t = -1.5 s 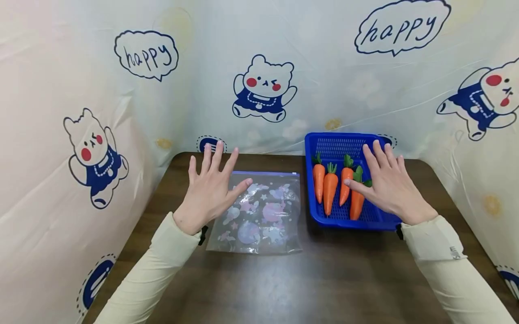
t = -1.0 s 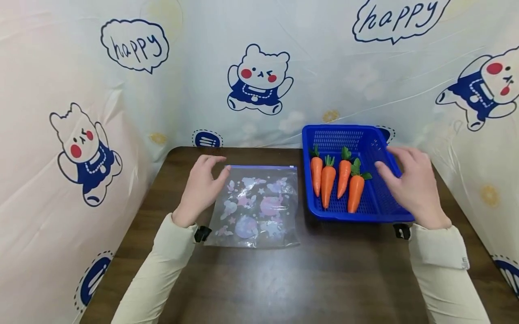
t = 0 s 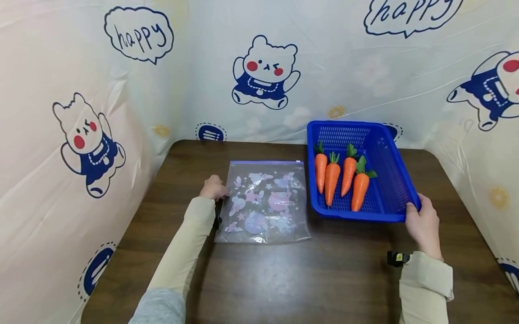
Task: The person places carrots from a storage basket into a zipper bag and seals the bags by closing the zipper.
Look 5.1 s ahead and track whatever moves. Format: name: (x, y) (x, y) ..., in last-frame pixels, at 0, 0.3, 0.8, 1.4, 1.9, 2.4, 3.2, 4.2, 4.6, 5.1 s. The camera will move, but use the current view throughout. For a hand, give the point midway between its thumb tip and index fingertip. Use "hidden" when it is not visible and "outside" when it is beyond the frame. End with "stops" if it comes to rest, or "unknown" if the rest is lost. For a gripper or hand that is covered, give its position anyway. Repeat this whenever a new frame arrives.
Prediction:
clear patterned zipper bag: (264, 202) (264, 202) (254, 219) (250, 247) (231, 208) (241, 183) (253, 187) (255, 196) (255, 189) (260, 186)
left hand: (218, 192) (220, 196) (220, 187) (229, 200) (223, 171) (207, 147) (190, 134) (279, 163) (265, 156) (221, 151)
right hand: (409, 198) (409, 198) (409, 197) (408, 197) (408, 197) (371, 169) (302, 164) (284, 166) (293, 161) (308, 156)

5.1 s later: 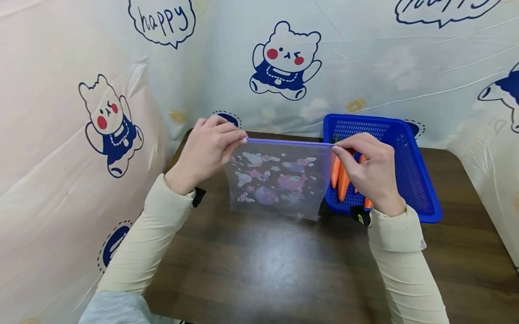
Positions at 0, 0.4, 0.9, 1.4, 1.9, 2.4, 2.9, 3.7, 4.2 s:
clear patterned zipper bag: (277, 176) (278, 175) (275, 173) (274, 168) (281, 169) (289, 176) (275, 175) (272, 164) (270, 172)
left hand: (239, 139) (216, 136) (206, 130) (209, 122) (245, 137) (250, 145) (250, 162) (221, 142) (232, 138)
right hand: (327, 149) (337, 146) (337, 148) (331, 153) (320, 156) (314, 161) (292, 156) (308, 145) (303, 164)

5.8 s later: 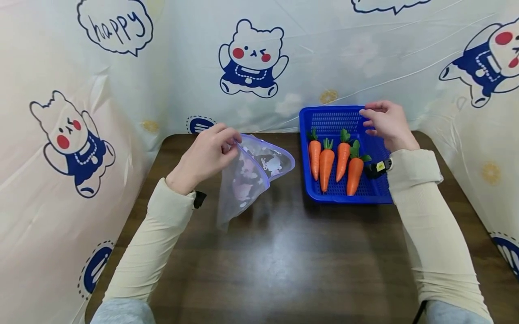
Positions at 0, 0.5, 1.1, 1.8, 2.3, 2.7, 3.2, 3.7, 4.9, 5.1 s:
orange carrot with broad leaves: (354, 173) (354, 173) (353, 173) (351, 176) (350, 177) (355, 175) (358, 174) (359, 164) (349, 133) (342, 124)
right hand: (354, 108) (349, 127) (341, 152) (345, 157) (342, 158) (349, 160) (354, 154) (356, 144) (352, 112) (346, 104)

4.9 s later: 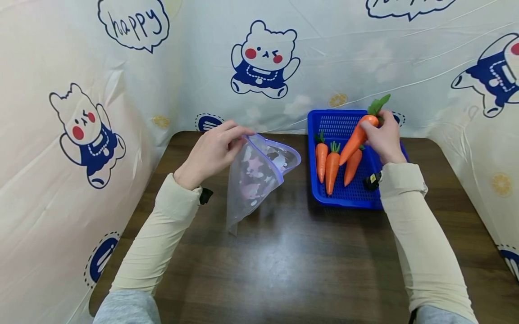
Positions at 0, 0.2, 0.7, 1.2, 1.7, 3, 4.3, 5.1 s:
orange carrot with broad leaves: (359, 136) (354, 127) (332, 116) (304, 122) (266, 149) (238, 195) stops
orange carrot with broad leaves: (353, 164) (353, 164) (353, 164) (353, 164) (353, 164) (353, 164) (351, 165) (349, 175)
left hand: (241, 138) (240, 138) (240, 138) (240, 138) (240, 138) (234, 139) (231, 140) (228, 140)
right hand: (362, 116) (357, 107) (338, 94) (308, 101) (274, 124) (337, 113) (344, 148) (343, 161)

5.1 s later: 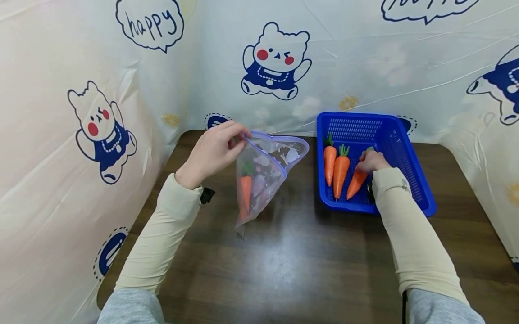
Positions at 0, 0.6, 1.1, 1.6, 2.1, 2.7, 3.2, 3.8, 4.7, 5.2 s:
orange carrot with broad leaves: (358, 179) (363, 182) (367, 182) (372, 168) (371, 158) (372, 149) (368, 137) (353, 118) (320, 117) (298, 135)
right hand: (353, 165) (356, 171) (361, 168) (371, 150) (372, 142) (373, 134) (366, 122) (354, 102) (320, 102) (295, 121)

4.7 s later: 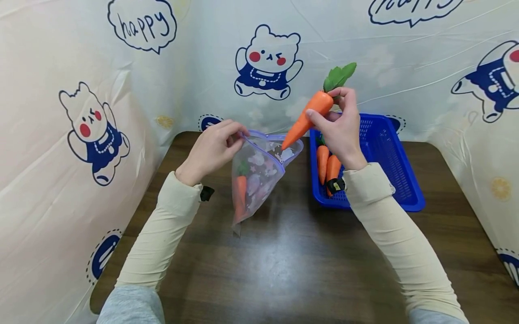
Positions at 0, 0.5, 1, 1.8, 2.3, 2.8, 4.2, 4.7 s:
orange carrot with broad leaves: (311, 115) (290, 133) (258, 175) (266, 170) (264, 170) (265, 169) (263, 170) hidden
right hand: (311, 102) (287, 120) (299, 115) (335, 124) (324, 147) (324, 157) (333, 161) (335, 165)

